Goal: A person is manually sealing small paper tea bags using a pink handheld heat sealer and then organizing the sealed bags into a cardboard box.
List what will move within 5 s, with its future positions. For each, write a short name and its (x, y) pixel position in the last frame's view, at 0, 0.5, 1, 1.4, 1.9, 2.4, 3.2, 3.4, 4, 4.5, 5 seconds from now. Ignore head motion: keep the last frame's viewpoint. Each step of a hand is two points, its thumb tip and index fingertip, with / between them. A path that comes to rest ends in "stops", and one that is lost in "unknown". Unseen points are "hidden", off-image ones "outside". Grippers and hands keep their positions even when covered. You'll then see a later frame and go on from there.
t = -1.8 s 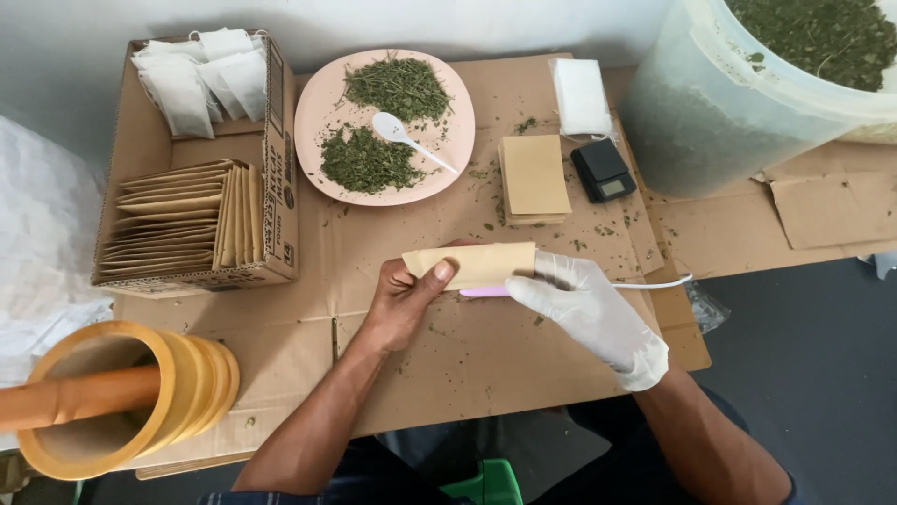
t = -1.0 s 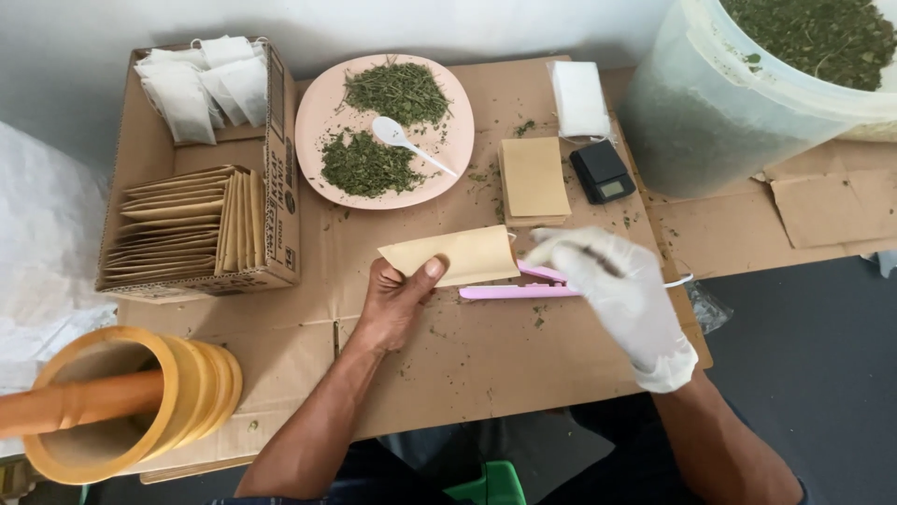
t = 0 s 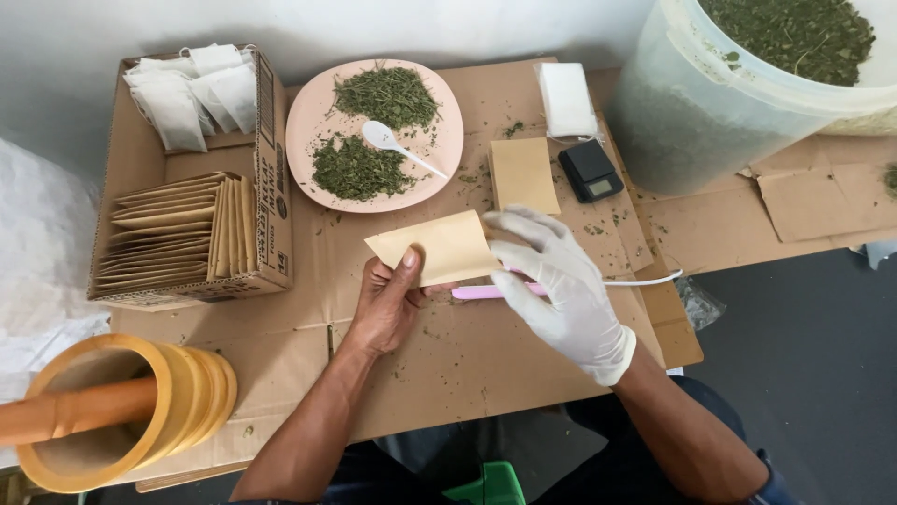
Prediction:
brown paper sachet: (437, 250) (441, 251) (440, 253) (439, 249) (469, 275) (455, 314) (465, 314) (469, 323) (461, 299) (454, 266) (420, 241)
left hand: (410, 260)/(424, 259) (408, 267)/(427, 261) (418, 266)/(438, 257) (413, 266)/(432, 256) (419, 291)/(440, 250) (460, 289)/(465, 271) (448, 278)/(454, 269) (451, 283)/(458, 275) (436, 278)/(454, 241) (442, 275)/(450, 266) (412, 245)/(413, 245)
right hand: (497, 267)/(487, 253) (520, 258)/(506, 229) (496, 268)/(487, 252) (484, 271)/(502, 234) (505, 274)/(518, 278) (482, 291)/(496, 290) (477, 284)/(477, 278) (469, 283)/(463, 275) (481, 273)/(477, 270) (523, 246)/(526, 225) (514, 301)/(517, 255)

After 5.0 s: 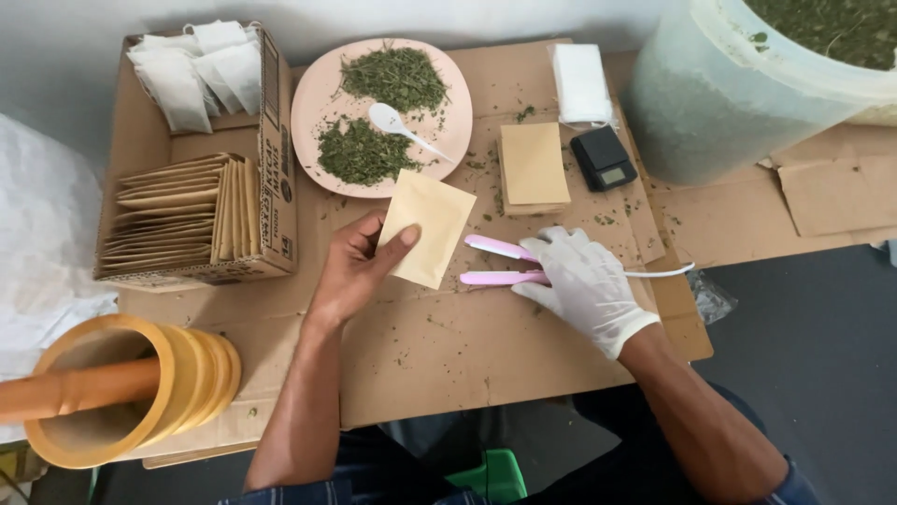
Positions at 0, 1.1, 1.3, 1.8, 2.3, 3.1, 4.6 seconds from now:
brown paper sachet: (426, 229) (465, 255) (464, 256) (467, 253) stops
pink handheld heat sealer: (524, 265) (517, 238) stops
left hand: (417, 232)/(419, 233) (450, 264)/(450, 266) (446, 264)/(447, 266) (448, 254)/(463, 247) (439, 249)/(457, 247) (427, 239)/(445, 222) (438, 242)/(452, 231)
right hand: (521, 292)/(525, 245) (501, 257)/(509, 216) (502, 254)/(509, 217) (502, 252)/(510, 218) (500, 249)/(508, 217) (501, 244)/(508, 213) (504, 241)/(512, 212)

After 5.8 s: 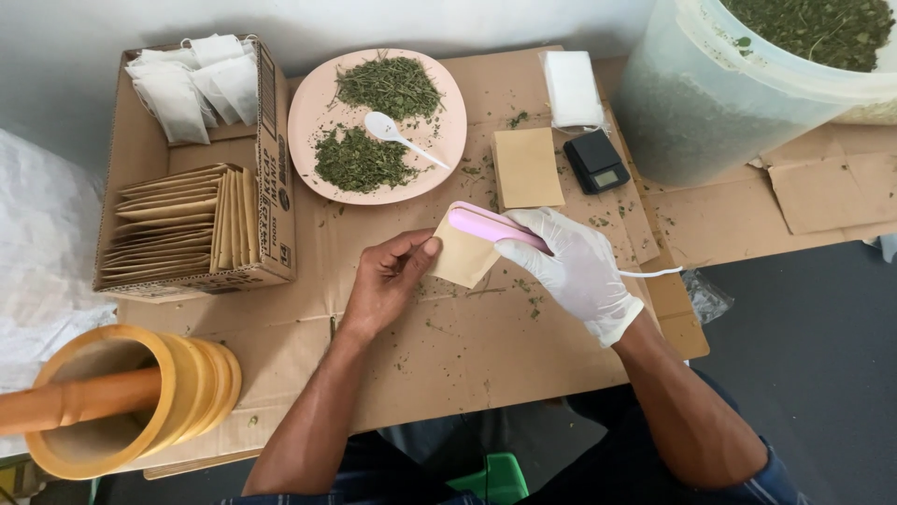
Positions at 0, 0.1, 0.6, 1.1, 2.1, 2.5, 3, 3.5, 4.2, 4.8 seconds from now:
pink handheld heat sealer: (512, 234) (512, 235) (513, 245) (515, 253) (516, 245) (513, 231) (512, 228) (511, 228) (511, 228) (516, 238)
right hand: (498, 246)/(507, 216) (498, 246)/(506, 216) (497, 245)/(491, 241) (504, 246)/(495, 266) (504, 242)/(493, 247) (496, 243)/(506, 211) (499, 242)/(507, 205) (500, 241)/(508, 204) (500, 242)/(509, 207) (499, 243)/(500, 216)

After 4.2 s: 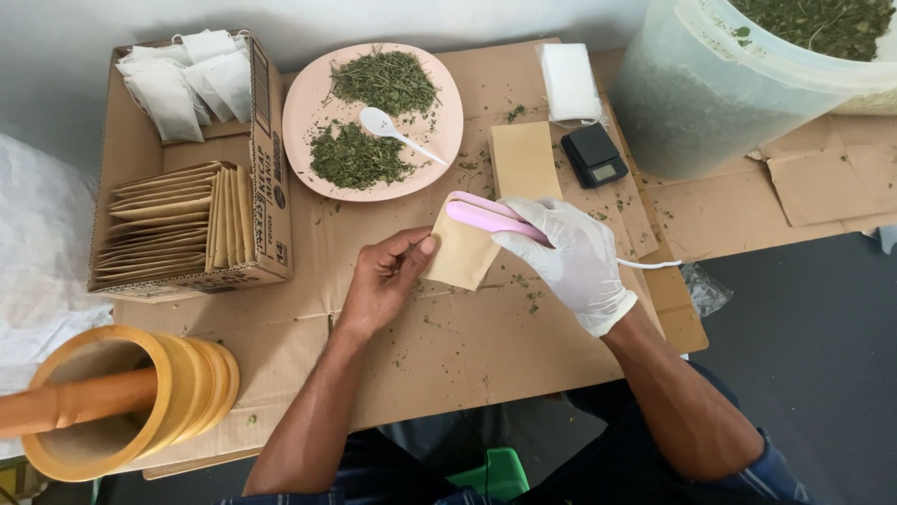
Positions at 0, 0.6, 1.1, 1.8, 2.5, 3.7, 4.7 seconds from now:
brown paper sachet: (461, 247) (465, 245) (465, 248) (459, 251) (456, 252) (396, 208) (414, 206)
pink handheld heat sealer: (509, 223) (514, 233) (514, 236) (508, 237) (507, 237) (512, 253) (506, 253)
left hand: (432, 241)/(446, 226) (433, 240)/(447, 228) (435, 243)/(447, 236) (432, 244)/(444, 237) (431, 244)/(443, 235) (355, 211)/(367, 202) (370, 218)/(382, 210)
right hand: (497, 237)/(506, 202) (497, 239)/(497, 212) (499, 239)/(492, 220) (495, 240)/(495, 214) (491, 244)/(492, 217) (493, 273)/(501, 227) (453, 239)/(452, 219)

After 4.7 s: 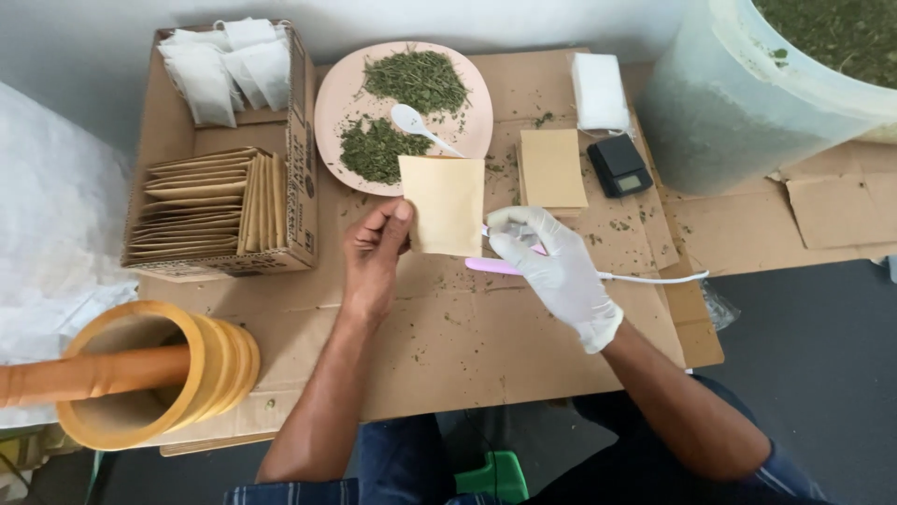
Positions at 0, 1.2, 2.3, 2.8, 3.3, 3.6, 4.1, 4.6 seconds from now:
brown paper sachet: (444, 205) (472, 236) (491, 240) (489, 237) (492, 237) (497, 250) (493, 239) (494, 247)
left hand: (401, 214)/(412, 206) (437, 224)/(449, 210) (459, 249)/(477, 227) (456, 245)/(476, 225) (467, 249)/(489, 228) (471, 254)/(496, 234) (458, 253)/(479, 235) (456, 254)/(475, 236)
right hand: (486, 239)/(485, 220) (496, 222)/(506, 183) (525, 242)/(507, 205) (516, 254)/(510, 243) (495, 258)/(491, 238) (491, 275)/(497, 260) (511, 265)/(499, 245) (486, 279)/(484, 258)

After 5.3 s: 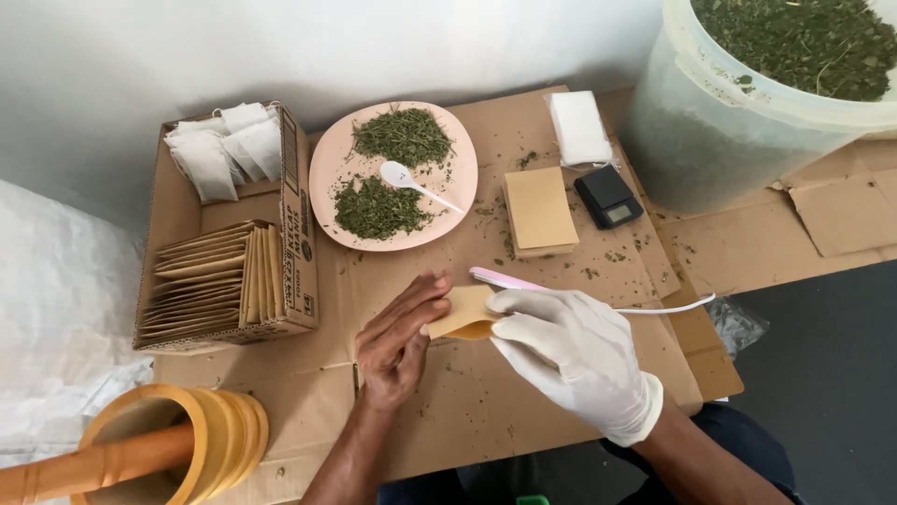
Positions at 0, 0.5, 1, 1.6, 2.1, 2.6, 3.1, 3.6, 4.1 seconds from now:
brown paper sachet: (467, 311) (466, 313) (467, 324) (465, 322) (472, 321) (471, 353) (481, 368) (487, 368) (486, 374)
left hand: (428, 331)/(443, 307) (438, 322)/(446, 304) (442, 326)/(451, 306) (430, 334)/(447, 312) (432, 322)/(445, 309) (466, 309)/(470, 299) (465, 328)/(475, 313) stops
right hand: (496, 326)/(493, 327) (480, 327)/(480, 328) (490, 342)/(490, 328) (498, 329)/(489, 322) (498, 327)/(505, 309) (504, 323)/(515, 325) (496, 330)/(509, 338) (501, 337)/(484, 328) (496, 332)/(482, 325)

